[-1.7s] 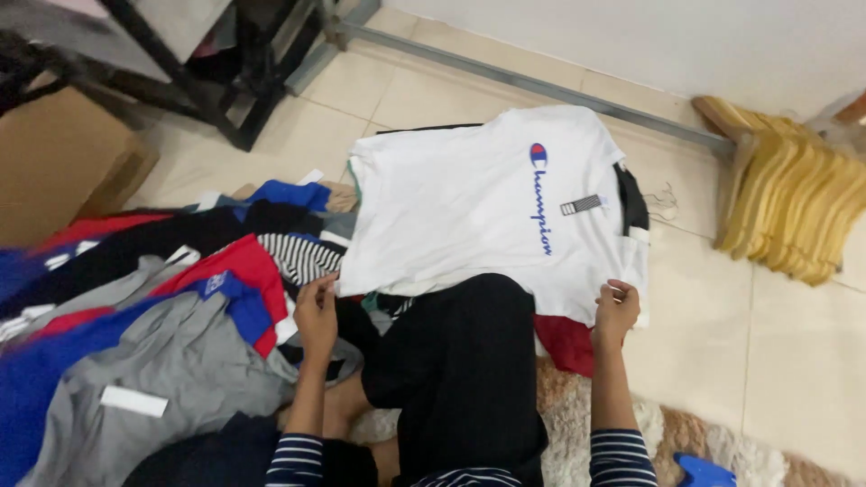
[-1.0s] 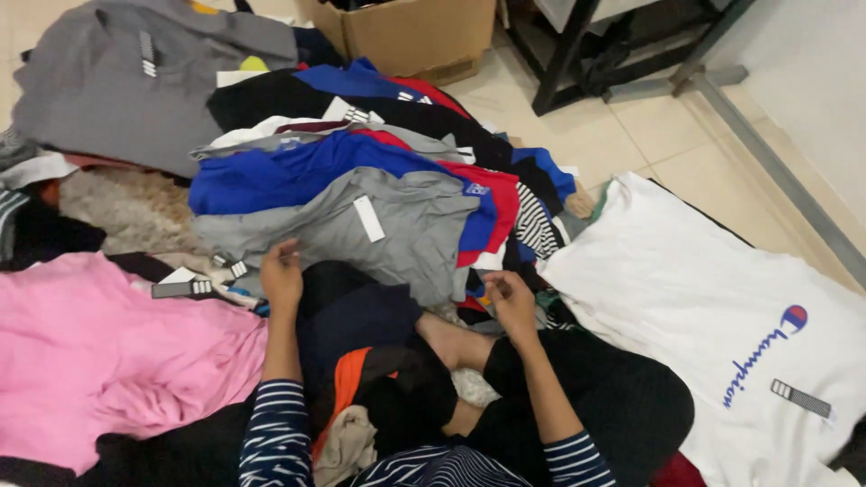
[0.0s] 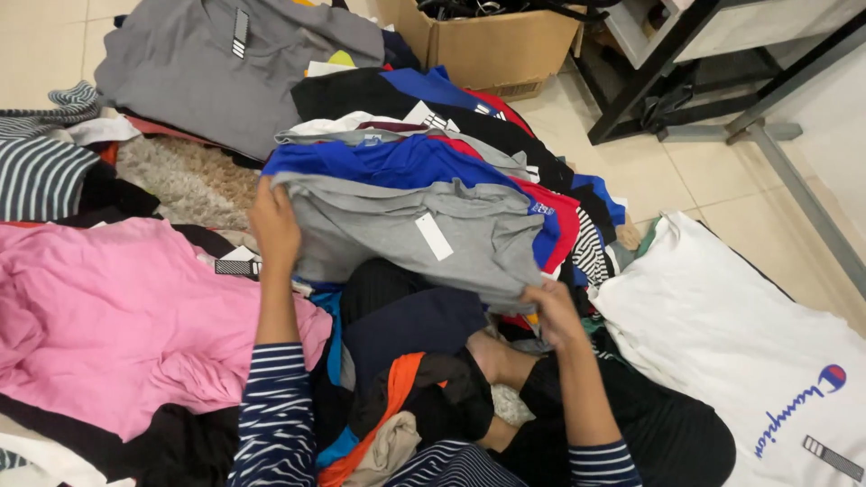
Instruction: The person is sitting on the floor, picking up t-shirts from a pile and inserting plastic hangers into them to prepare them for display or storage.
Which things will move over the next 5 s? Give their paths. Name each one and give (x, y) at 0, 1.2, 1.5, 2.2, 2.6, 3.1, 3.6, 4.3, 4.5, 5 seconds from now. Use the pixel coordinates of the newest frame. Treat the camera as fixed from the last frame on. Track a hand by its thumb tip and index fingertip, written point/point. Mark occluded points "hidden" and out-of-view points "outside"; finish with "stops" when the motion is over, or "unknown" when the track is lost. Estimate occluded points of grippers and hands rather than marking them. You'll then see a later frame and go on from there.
light grey t-shirt: (406, 237) (469, 242) (468, 250) (441, 303) (493, 176) (432, 208) (441, 239) (446, 306) (446, 300) (445, 296)
left hand: (280, 188)/(281, 183) (377, 245)/(358, 256) (339, 237)/(342, 225) (276, 269)/(291, 255) (309, 118)/(296, 95) (313, 228)/(278, 221) (304, 287)/(276, 298) (401, 256)/(395, 232) (392, 240)/(388, 234) (398, 229)/(394, 216)
right hand: (520, 301)/(514, 282) (553, 312)/(558, 311) (603, 293)/(588, 288) (620, 311)/(610, 297) (718, 183)/(692, 158) (574, 271)/(587, 264) (619, 308)/(618, 307) (516, 268)/(526, 233) (522, 247)/(528, 242) (529, 238)/(541, 226)

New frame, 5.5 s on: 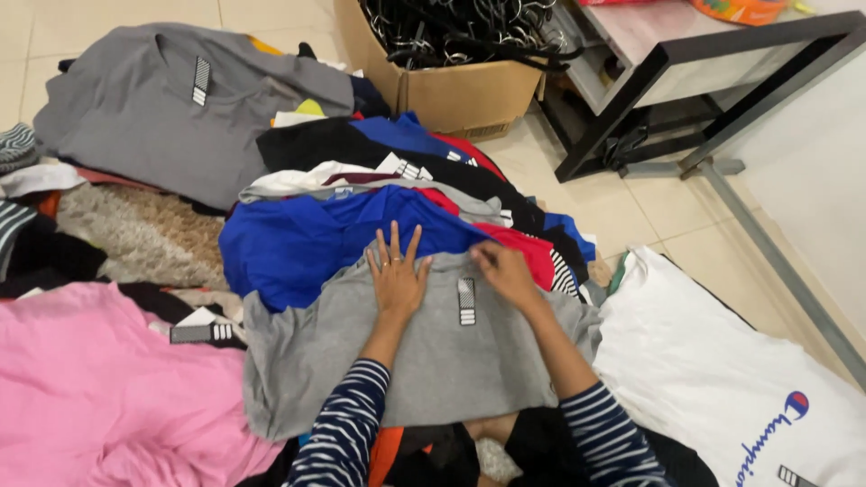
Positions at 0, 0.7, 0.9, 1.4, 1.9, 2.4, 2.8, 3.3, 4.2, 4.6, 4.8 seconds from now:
light grey t-shirt: (426, 349) (423, 306) stops
tangled pair of black hangers: hidden (467, 35) (461, 31) (458, 16) (437, 19) (453, 2) (461, 15) (475, 32) (459, 25) stops
right hand: (471, 253)/(468, 251) (535, 73)/(536, 49) (535, 66)/(528, 56) (536, 43)/(532, 36) (510, 63)/(500, 47) (543, 39)/(533, 27) (528, 35)/(520, 24) (477, 57)/(470, 46) (476, 8)/outside outside outside

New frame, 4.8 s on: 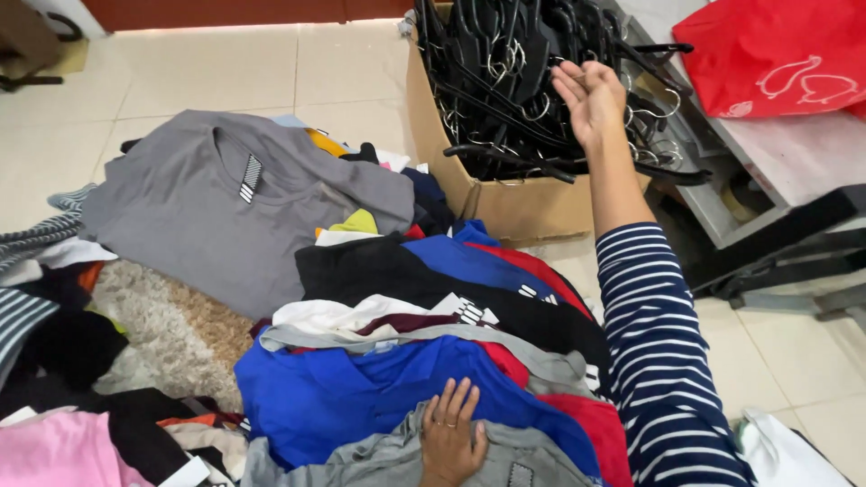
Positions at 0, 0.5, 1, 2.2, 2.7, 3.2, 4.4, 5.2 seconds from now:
light grey t-shirt: (453, 460) (453, 460) (453, 460) (453, 460) (453, 460) (453, 460) (457, 468) (453, 486)
black plastic hanger: hidden (550, 57) (597, 64) (625, 81) (662, 154) (835, 367) outside outside
left hand: (481, 425)/(477, 390) (481, 428)/(476, 391) (483, 429)/(479, 392) (482, 429)/(478, 392) (491, 418)/(492, 396) (575, 318)/(556, 278) (405, 449)/(398, 441) outside
right hand: (590, 67)/(584, 67) (547, 106)/(544, 118) (595, 113)/(589, 121) (641, 113)/(624, 124) (670, 184)/(640, 196) outside outside outside

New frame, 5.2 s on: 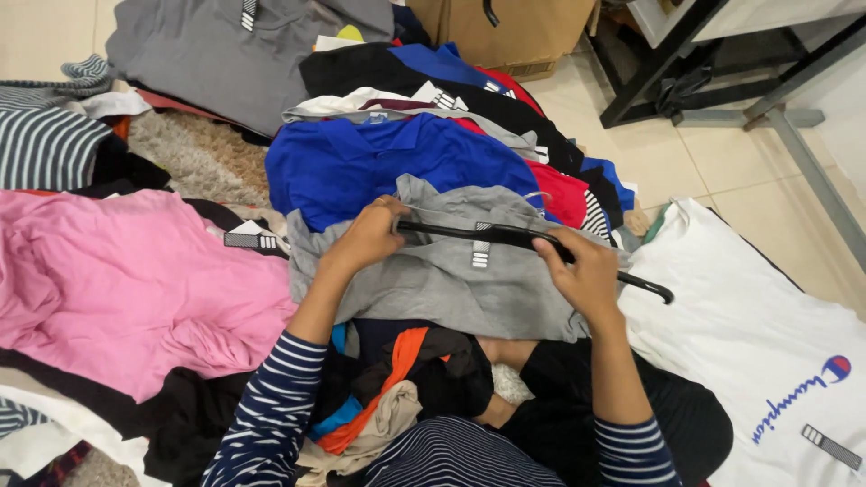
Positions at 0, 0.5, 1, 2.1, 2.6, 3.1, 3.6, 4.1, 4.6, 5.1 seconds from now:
light grey t-shirt: (447, 271) (461, 274) (460, 269) (460, 267) (459, 263) (465, 261) (467, 268) (469, 266) (464, 255) (470, 260)
black plastic hanger: (528, 238) (466, 238) (411, 223) (431, 215) (461, 229) (497, 221) (481, 215) (484, 206) (479, 189) (477, 217)
left hand: (397, 237)/(409, 212) (472, 228)/(475, 224) (417, 217)/(420, 217) (442, 198)/(447, 197) (469, 223)/(468, 196) (357, 197)/(366, 194) (416, 223)/(409, 205) (416, 219)/(413, 208) (409, 208)/(407, 195) (406, 215)/(411, 201)
right hand: (537, 237)/(540, 240) (465, 239)/(466, 240) (532, 230)/(532, 243) (530, 255)/(521, 254) (477, 244)/(473, 230) (517, 232)/(512, 233) (522, 224)/(518, 224) (534, 234)/(542, 246) (503, 239)/(518, 252) (558, 224)/(556, 243)

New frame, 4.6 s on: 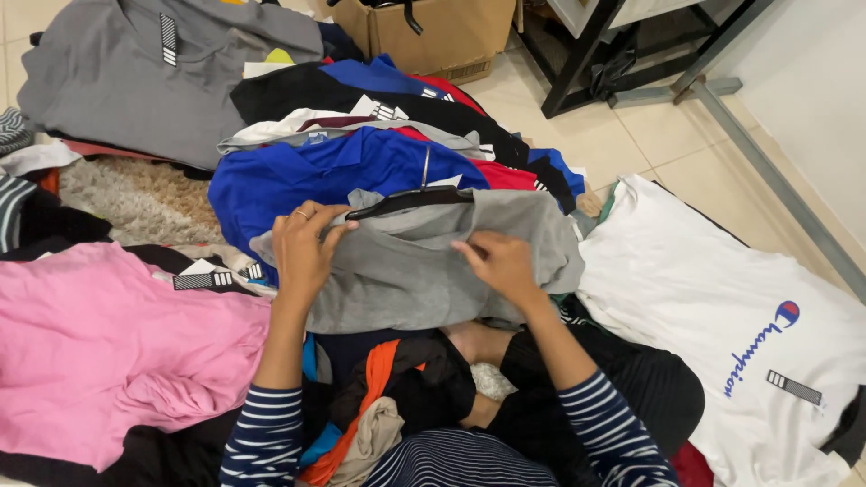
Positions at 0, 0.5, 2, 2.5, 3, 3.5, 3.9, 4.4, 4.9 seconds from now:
light grey t-shirt: (419, 264) (426, 268) (606, 229) (724, 276) (723, 288) (699, 288) (714, 293) stops
black plastic hanger: (422, 198) (426, 224) (765, 219) outside outside (865, 411) (865, 411) hidden hidden
left hand: (355, 225)/(351, 213) (351, 233)/(353, 219) (457, 245)/(446, 191) (567, 193)/(566, 184) (634, 239)/(639, 213) (565, 233)/(561, 223) (528, 252)/(532, 244) (406, 251)/(411, 242) (363, 197)/(366, 186)
right hand: (454, 242)/(471, 253) (505, 220)/(508, 238) (756, 314)/(755, 313) (865, 413)/(859, 415) (844, 442)/(840, 442) (786, 453)/(787, 456) (760, 389)/(785, 382) (613, 262)/(621, 253) (456, 180)/(461, 178)

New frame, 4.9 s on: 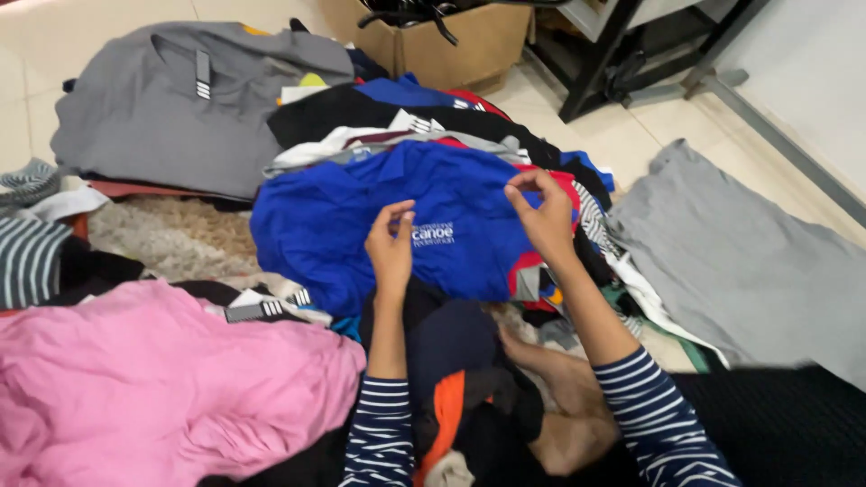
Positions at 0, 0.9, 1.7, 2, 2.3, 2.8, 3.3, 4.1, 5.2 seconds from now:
bunch of black hangers: hidden hidden hidden hidden hidden outside outside outside (642, 68)
left hand: (407, 215)/(411, 203) (442, 40)/(429, 35) outside/(444, 10) (464, 11)/(450, 16) (449, 15)/(440, 19) outside outside outside (614, 54)/(595, 63)
right hand: (506, 188)/(511, 185) (495, 22)/outside (503, 2)/outside outside outside outside outside outside (629, 32)/(626, 30)

